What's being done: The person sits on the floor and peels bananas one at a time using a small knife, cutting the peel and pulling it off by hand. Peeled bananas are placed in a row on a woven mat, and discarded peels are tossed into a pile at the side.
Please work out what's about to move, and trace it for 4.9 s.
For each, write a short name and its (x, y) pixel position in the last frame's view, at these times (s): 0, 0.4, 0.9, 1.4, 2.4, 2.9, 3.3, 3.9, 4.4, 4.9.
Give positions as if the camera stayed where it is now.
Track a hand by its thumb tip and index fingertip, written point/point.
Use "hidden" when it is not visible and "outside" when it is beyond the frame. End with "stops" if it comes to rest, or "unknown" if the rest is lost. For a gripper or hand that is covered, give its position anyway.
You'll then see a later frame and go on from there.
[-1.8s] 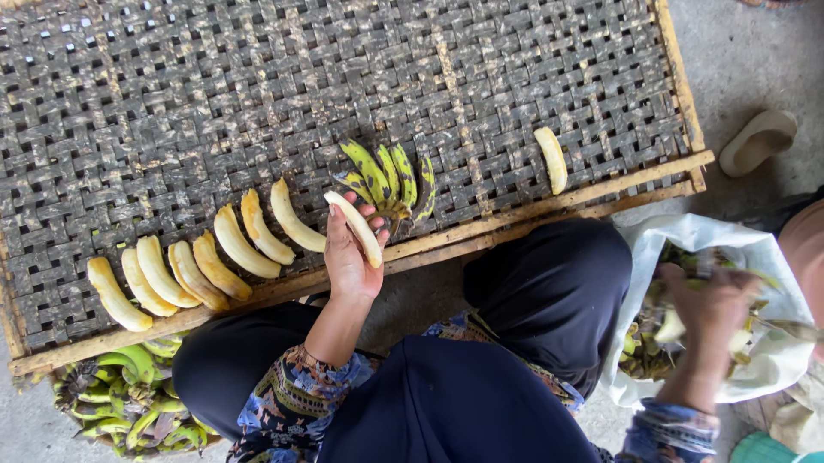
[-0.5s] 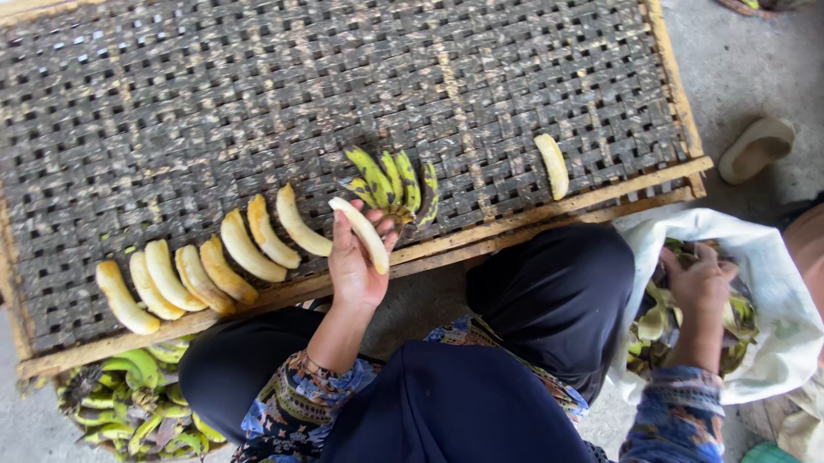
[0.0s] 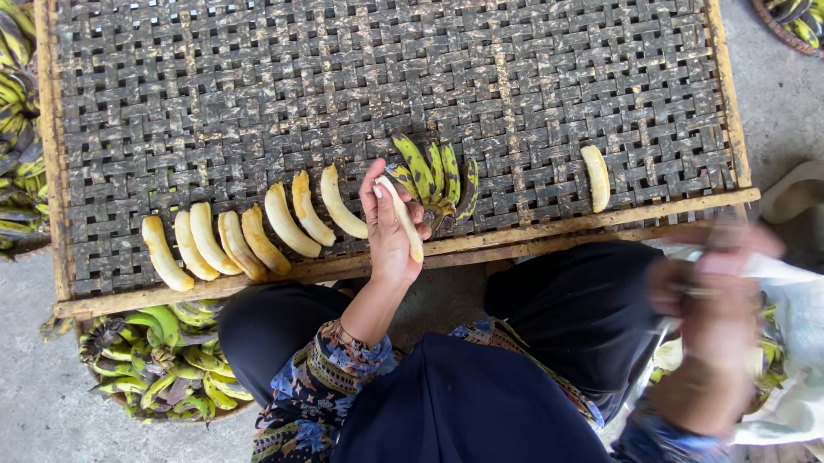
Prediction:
small steel knife: (706, 264) (417, 267) (415, 268) (417, 243) (454, 235) (571, 162) (518, 146) (392, 131) (374, 135) (521, 191)
pale peeled banana: (403, 217) (367, 221) (362, 222) (386, 236) (422, 246) (532, 179) (552, 171) stops
long small banana: (416, 165) (416, 165) (416, 165) (416, 165) (416, 165) (416, 165) (416, 165) (410, 171) (413, 173) (469, 193)
left hand: (379, 191)/(379, 171) (356, 192)/(363, 178) (357, 194)/(367, 183) (381, 198)/(396, 193) (386, 214)/(415, 191) (372, 180)/(384, 167) (469, 245)/(447, 207) (437, 235)/(448, 203) (436, 232)/(446, 203) (448, 241)/(451, 206)
right hand: (694, 273)/(666, 250) (426, 281)/(418, 244) (425, 280)/(419, 245) (428, 258)/(423, 228) (431, 246)/(435, 216) (532, 181)/(543, 171) (497, 165)/(524, 137) (391, 172)/(397, 144) (386, 163)/(390, 145) (484, 189)/(505, 176)

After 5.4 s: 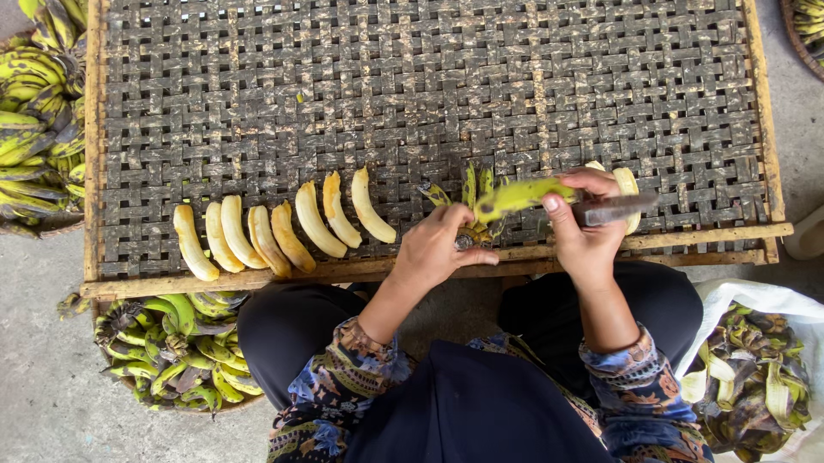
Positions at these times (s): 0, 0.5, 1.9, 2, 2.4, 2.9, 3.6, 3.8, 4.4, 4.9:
small steel knife: (603, 211) (482, 220) (472, 213) (480, 212) (501, 209) (510, 212) hidden hidden (740, 316) (547, 165)
long small banana: (525, 195) (470, 211) (444, 210) (449, 211) (457, 225) (466, 228) (437, 229) (433, 224) (441, 233) (468, 257)
green banana peel: hidden hidden hidden hidden hidden (472, 196) hidden hidden hidden (765, 377)
left hand: (492, 261)/(466, 222) (474, 228)/(459, 193) (420, 199)/(432, 171) (428, 208)/(446, 180) (430, 211)/(460, 196) (459, 212)/(458, 196) (410, 192)/(446, 178) (407, 188)/(433, 173) (414, 191)/(432, 185) (486, 224)/(484, 212)
right hand: (542, 202)/(563, 185) (489, 224)/(485, 189) (459, 220)/(471, 190) (450, 223)/(463, 200) (472, 212)/(472, 208) (481, 215)/(481, 211) unknown

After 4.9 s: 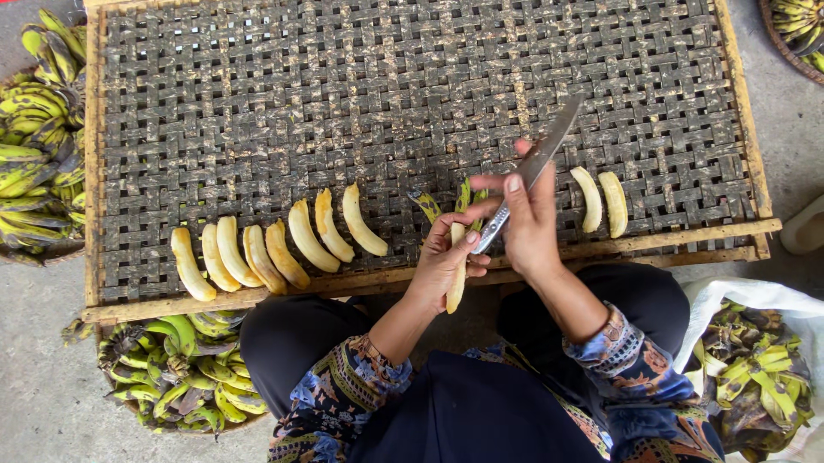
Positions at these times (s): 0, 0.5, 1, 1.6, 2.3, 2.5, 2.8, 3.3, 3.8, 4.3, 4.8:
small steel knife: (528, 174) (469, 227) (412, 279) (413, 271) (419, 246) (419, 239) (420, 232) (450, 230) (575, 158) (489, 216) (537, 177)
long small banana: (457, 266) (402, 236) (382, 236) (384, 236) (416, 253) (424, 260) (428, 263) (439, 253) (573, 175) (561, 195) (561, 195)
dark-spotted green banana: (485, 223) (485, 223) (485, 223) (485, 223) (485, 223) (485, 223) (485, 223) (485, 223) (485, 223) (491, 230) (517, 198)
left hand: (475, 233)/(473, 221) (371, 206)/(387, 199) (349, 210)/(363, 201) (354, 209)/(368, 202) (393, 214)/(409, 215) (404, 219)/(417, 221) (409, 220)/(422, 218) (386, 226)/(415, 205) (467, 267)/(460, 218) (454, 245)/(458, 213) (473, 256)/(459, 220)
right hand: (522, 173)/(524, 143) (465, 254)/(452, 215) (428, 289)/(419, 247) (428, 284)/(417, 245) (438, 259)/(426, 226) (440, 255)/(431, 223) (444, 251)/(430, 221) (439, 260)/(440, 227) (562, 190)/(587, 171) (485, 247)/(488, 216) (505, 213)/(515, 195)

